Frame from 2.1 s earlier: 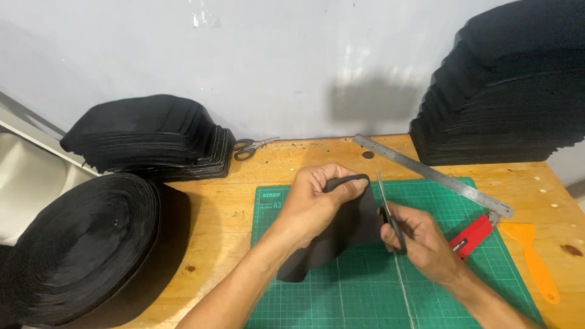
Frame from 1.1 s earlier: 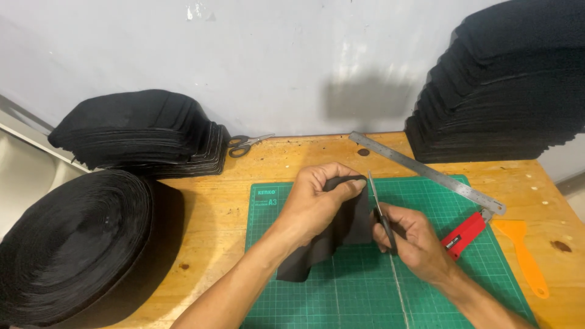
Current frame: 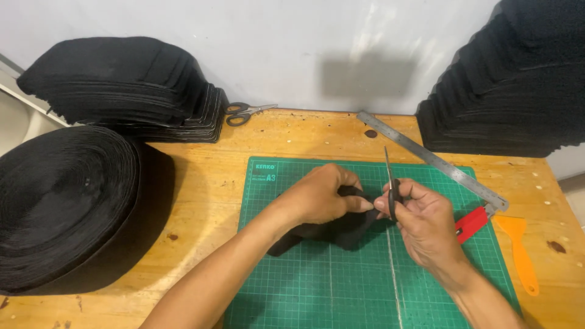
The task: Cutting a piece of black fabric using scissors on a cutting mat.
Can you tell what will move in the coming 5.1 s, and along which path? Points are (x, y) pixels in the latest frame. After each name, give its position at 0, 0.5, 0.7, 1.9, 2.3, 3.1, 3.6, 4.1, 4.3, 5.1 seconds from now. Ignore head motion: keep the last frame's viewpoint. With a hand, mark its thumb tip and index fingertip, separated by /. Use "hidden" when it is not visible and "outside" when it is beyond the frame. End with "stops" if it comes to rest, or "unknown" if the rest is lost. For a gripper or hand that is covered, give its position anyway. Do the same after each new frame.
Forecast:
black fabric strip: (340, 229) (331, 220) (323, 207) (307, 197) (307, 198) (320, 195) (342, 198) (345, 201) (345, 202) (345, 231)
black-handled scissors: (391, 185) (409, 178) (404, 181) (369, 208) (369, 209) (395, 188) (392, 190) (384, 202) (383, 197) (410, 174)
left hand: (366, 205)/(361, 204) (364, 196)/(356, 178) (352, 184)/(342, 162) (338, 174)/(330, 151) (341, 177)/(332, 155) (350, 163)/(338, 153) (365, 157)/(363, 151) (368, 161)/(365, 154) (368, 162)/(364, 156) (372, 212)/(366, 191)
right hand: (374, 203)/(384, 200) (394, 196)/(402, 191) (391, 199)/(389, 197) (366, 226)/(369, 236) (364, 227)/(373, 240) (396, 203)/(383, 218) (389, 207)/(377, 214) (373, 213)/(375, 222) (376, 207)/(380, 225) (392, 192)/(397, 186)

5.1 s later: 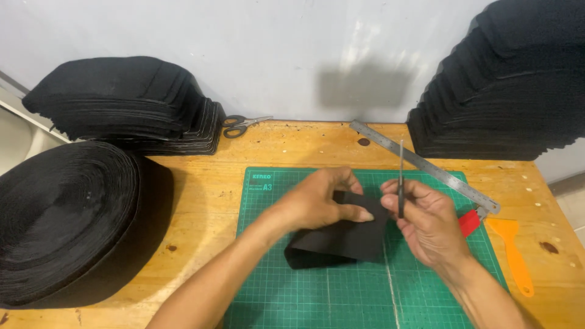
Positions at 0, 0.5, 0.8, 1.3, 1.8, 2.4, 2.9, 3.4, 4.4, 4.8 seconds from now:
black fabric strip: (340, 238) (317, 200) (326, 231) (304, 232) (284, 205) (285, 207) (287, 206) (286, 207) (334, 175) (354, 165)
black-handled scissors: (401, 181) (404, 180) (378, 190) (391, 185) (380, 206) (366, 214) (365, 215) (368, 213) (417, 171) (406, 177)
left hand: (365, 218)/(359, 198) (290, 176)/(286, 156) (361, 210)/(356, 180) (358, 222)/(357, 224) (334, 192)/(330, 194) (335, 194)/(338, 196) (330, 195)/(338, 196) (333, 197)/(339, 197) (368, 178)/(327, 224) (396, 192)/(372, 217)
right hand: (385, 199)/(390, 192) (398, 193)/(403, 190) (373, 209)/(376, 202) (376, 204)/(385, 197) (383, 219)/(374, 231) (365, 231)/(368, 240) (364, 233)/(373, 240) (366, 226)/(373, 240) (393, 187)/(418, 179) (384, 193)/(407, 180)

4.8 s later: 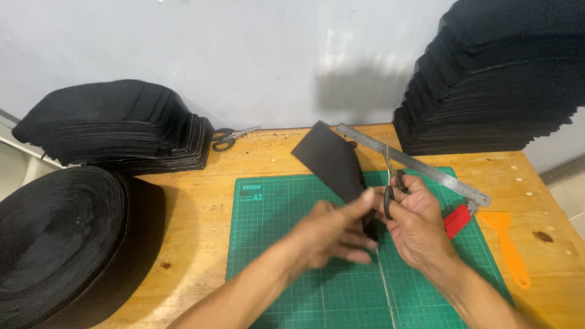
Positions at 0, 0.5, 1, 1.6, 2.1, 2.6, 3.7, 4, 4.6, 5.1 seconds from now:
black fabric strip: (338, 169) (341, 164) (335, 145) (351, 170) (318, 157) (301, 145) (302, 147) (299, 145) (308, 148) (309, 149)
black-handled scissors: (390, 177) (392, 177) (402, 173) (398, 177) (423, 168) (365, 203) (365, 204) (379, 195) (366, 203) (367, 204)
left hand: (377, 194)/(361, 220) (379, 210)/(370, 195) (368, 197)/(362, 191) (366, 200)/(364, 193) (347, 174)/(341, 170) (337, 163)/(330, 159) (338, 165)/(332, 161) (336, 164)/(329, 161) (343, 169)/(334, 162) (344, 172)/(336, 159)
right hand: (370, 195)/(393, 180) (381, 197)/(393, 181) (379, 191)/(396, 177) (384, 198)/(403, 180) (396, 187)/(415, 174) (362, 220)/(356, 228) (361, 221)/(366, 232) (376, 212)/(376, 228) (362, 218)/(362, 230) (360, 219)/(368, 233)

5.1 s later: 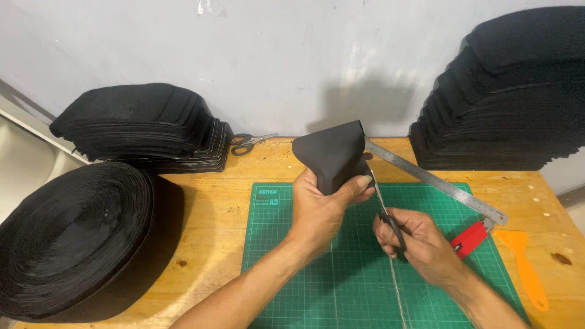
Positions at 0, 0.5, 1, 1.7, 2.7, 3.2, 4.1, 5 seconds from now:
black fabric strip: (333, 155) (361, 174) (364, 183) (330, 158) (357, 177) (359, 181) (335, 164) (347, 171)
black-handled scissors: (386, 213) (443, 186) (426, 186) (434, 183) (417, 193) (438, 180) (402, 204) (404, 205)
left hand: (367, 180)/(358, 167) (386, 203)/(374, 184) (390, 205)/(378, 195) (358, 171)/(349, 163) (375, 185)/(363, 164) (382, 199)/(374, 172) (363, 169)/(350, 166) (376, 178)/(364, 173)
right hand: (379, 228)/(386, 242) (410, 208)/(423, 183) (399, 204)/(421, 191) (407, 200)/(426, 190) (395, 211)/(415, 194) (414, 200)/(438, 190) (398, 217)/(373, 228) (392, 219)/(383, 231)

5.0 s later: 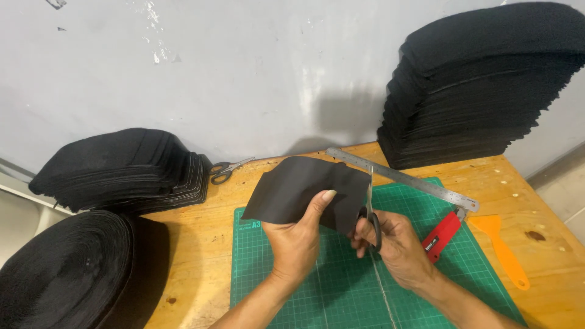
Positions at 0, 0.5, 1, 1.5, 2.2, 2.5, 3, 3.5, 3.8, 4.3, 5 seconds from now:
black fabric strip: (303, 187) (295, 170) (306, 225) (305, 241) (319, 255) (320, 255) (322, 255) (329, 263) (335, 266) stops
black-handled scissors: (369, 209) (398, 180) (359, 220) (367, 212) (357, 225) (357, 223) (357, 223) (359, 225) stops
left hand: (331, 189)/(320, 186) (332, 194)/(315, 179) (290, 169)/(293, 171) (315, 180)/(306, 185) (328, 189)/(321, 190) (330, 191)/(325, 195) (333, 191)/(325, 197) (337, 196)/(328, 200) (339, 198)/(326, 207) stops
right hand: (359, 225)/(356, 238) (397, 197)/(378, 201) (342, 243)/(355, 218) (352, 227)/(354, 231) (346, 238)/(356, 248) (351, 238)/(354, 248) (353, 238)/(356, 249) (347, 240)/(347, 243) (346, 242)/(353, 246) stops

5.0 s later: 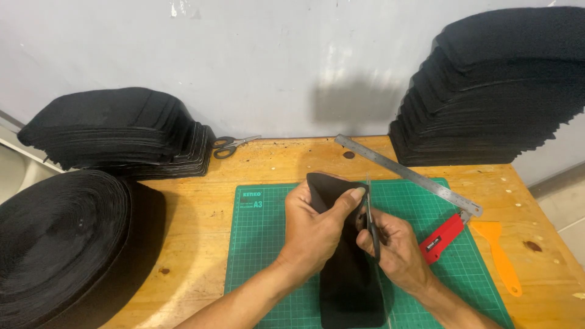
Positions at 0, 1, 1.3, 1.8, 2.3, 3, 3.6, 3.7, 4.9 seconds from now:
black fabric strip: (350, 257) (324, 248) (314, 245) (301, 244) (295, 245) (291, 240) (310, 266) (312, 267) (336, 247)
black-handled scissors: (370, 221) (366, 217) (365, 218) (365, 221) (365, 222) (370, 214) (413, 192) (399, 197) (382, 217)
left hand: (360, 189)/(348, 195) (354, 185)/(343, 186) (351, 185)/(341, 187) (347, 188)/(336, 188) (342, 191)/(331, 191) (339, 179)/(323, 181) (361, 209)/(353, 201) (362, 216)/(360, 209) (359, 181)/(355, 187)
right hand: (360, 234)/(363, 241) (355, 235)/(357, 240) (355, 237)/(359, 242) (354, 239)/(363, 248) (356, 242)/(364, 251) (361, 231)/(368, 243) (380, 213)/(390, 191) (373, 216)/(391, 194) (368, 230)/(365, 245)

